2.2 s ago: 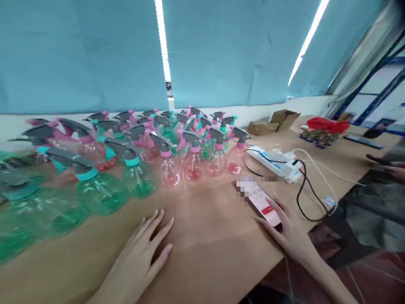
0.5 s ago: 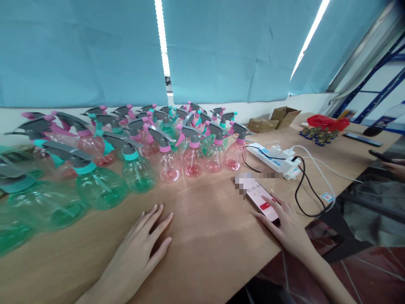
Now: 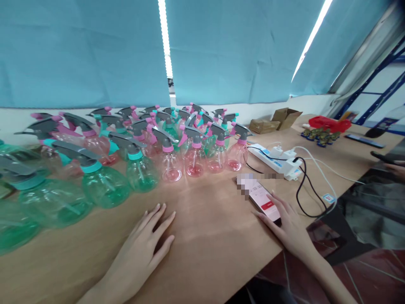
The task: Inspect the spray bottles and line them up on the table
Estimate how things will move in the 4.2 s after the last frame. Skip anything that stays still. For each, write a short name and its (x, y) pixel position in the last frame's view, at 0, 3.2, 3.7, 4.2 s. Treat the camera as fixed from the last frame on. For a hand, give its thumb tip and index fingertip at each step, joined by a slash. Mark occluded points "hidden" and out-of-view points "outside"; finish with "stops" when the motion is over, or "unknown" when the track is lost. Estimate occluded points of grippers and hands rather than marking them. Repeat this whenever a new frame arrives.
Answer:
green spray bottle with grey and teal trigger: hidden (100, 263) (133, 240) (84, 268)
left hand: (171, 238)/(174, 215) (105, 286)/(102, 236) outside outside
right hand: (262, 214)/(267, 195) outside/(109, 222) (131, 284)/(127, 226) outside/(78, 237)

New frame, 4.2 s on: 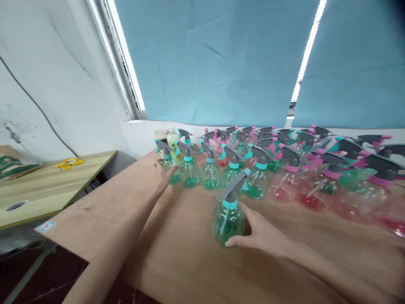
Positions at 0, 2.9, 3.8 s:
green spray bottle with grey and teal trigger: (229, 217) hidden (273, 215)
green spray bottle with grey and teal trigger: (170, 166) (198, 163) (198, 163)
right hand: (229, 244)/(225, 197) (284, 222)/(271, 211) (284, 222)/(272, 211)

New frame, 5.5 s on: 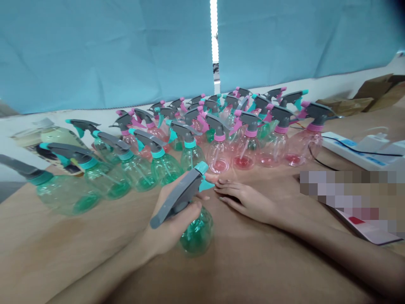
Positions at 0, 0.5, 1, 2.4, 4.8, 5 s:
green spray bottle with grey and teal trigger: (194, 220) (195, 219) (195, 219) (195, 218) (214, 211) (212, 213)
left hand: (202, 205)/(211, 185) (201, 201)/(203, 191) (201, 205)/(208, 186) (201, 200)/(211, 191) (221, 196)/(236, 183) (222, 196)/(238, 185)

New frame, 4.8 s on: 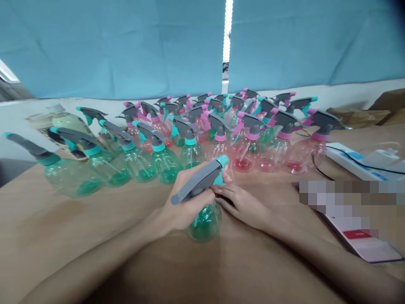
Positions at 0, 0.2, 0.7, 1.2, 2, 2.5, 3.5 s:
left hand: (213, 195)/(229, 184) (213, 195)/(229, 186) (213, 196)/(222, 191) (215, 194)/(229, 179) (216, 195)/(226, 183) (214, 194)/(226, 186) (215, 189)/(215, 188)

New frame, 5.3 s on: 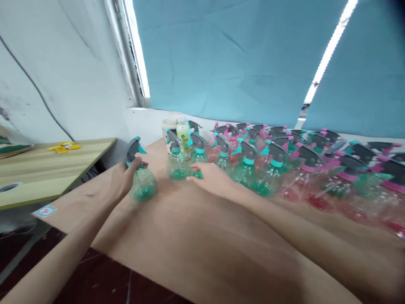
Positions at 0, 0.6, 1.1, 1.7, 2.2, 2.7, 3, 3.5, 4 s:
green spray bottle with grey and teal trigger: (142, 177) (155, 162) (160, 161) (162, 155) stops
green spray bottle with grey and teal trigger: (178, 162) (176, 163) (173, 176) (207, 198) (261, 215) (289, 210) (289, 209) (294, 209) (285, 209)
left hand: (145, 159)/(142, 155) (154, 146)/(153, 149) (162, 148)/(159, 144) (175, 172)/(173, 167) (298, 196)/(289, 179) (301, 189)/(311, 176) (297, 190)/(307, 180) (304, 193)/(306, 192) (294, 192)/(300, 185)
right hand: (190, 179)/(191, 168) (171, 166)/(181, 150) (161, 177)/(178, 162) (191, 204)/(207, 179) (243, 234)/(257, 205) (303, 222)/(289, 204) (297, 226)/(286, 204) stops

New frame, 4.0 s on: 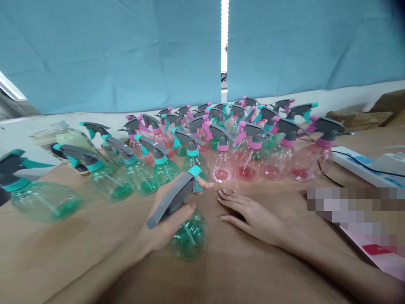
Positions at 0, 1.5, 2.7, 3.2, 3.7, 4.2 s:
left hand: (194, 202)/(201, 189) (192, 202)/(205, 197) (193, 203)/(202, 190) (199, 200)/(206, 183) (200, 201)/(206, 183) (195, 204)/(206, 189)

